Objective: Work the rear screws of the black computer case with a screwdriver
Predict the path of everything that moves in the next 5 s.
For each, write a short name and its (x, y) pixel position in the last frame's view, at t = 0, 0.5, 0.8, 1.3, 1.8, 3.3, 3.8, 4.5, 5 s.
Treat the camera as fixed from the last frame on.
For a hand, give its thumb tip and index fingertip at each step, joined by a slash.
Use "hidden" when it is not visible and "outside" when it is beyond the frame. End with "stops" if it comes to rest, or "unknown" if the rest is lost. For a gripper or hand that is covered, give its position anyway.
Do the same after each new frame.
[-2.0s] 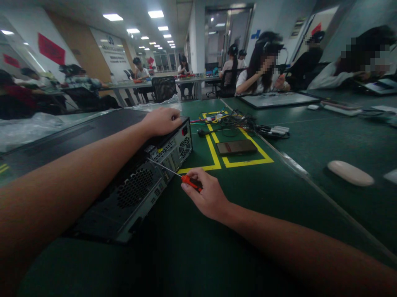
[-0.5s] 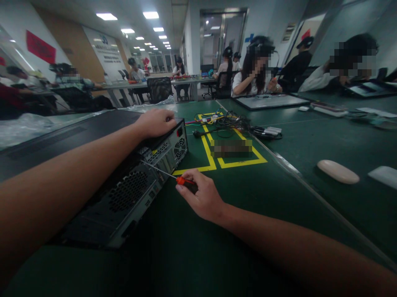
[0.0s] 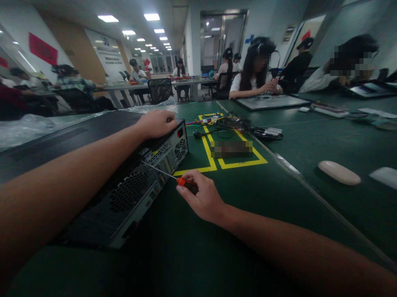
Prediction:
left hand: (175, 122)/(171, 128) (175, 123)/(172, 128) (174, 124)/(173, 128) (175, 122)/(172, 128) (174, 122)/(172, 128) (161, 137)/(157, 136) (121, 176)/(132, 152) (86, 231)/(111, 170) (172, 120)/(165, 124)

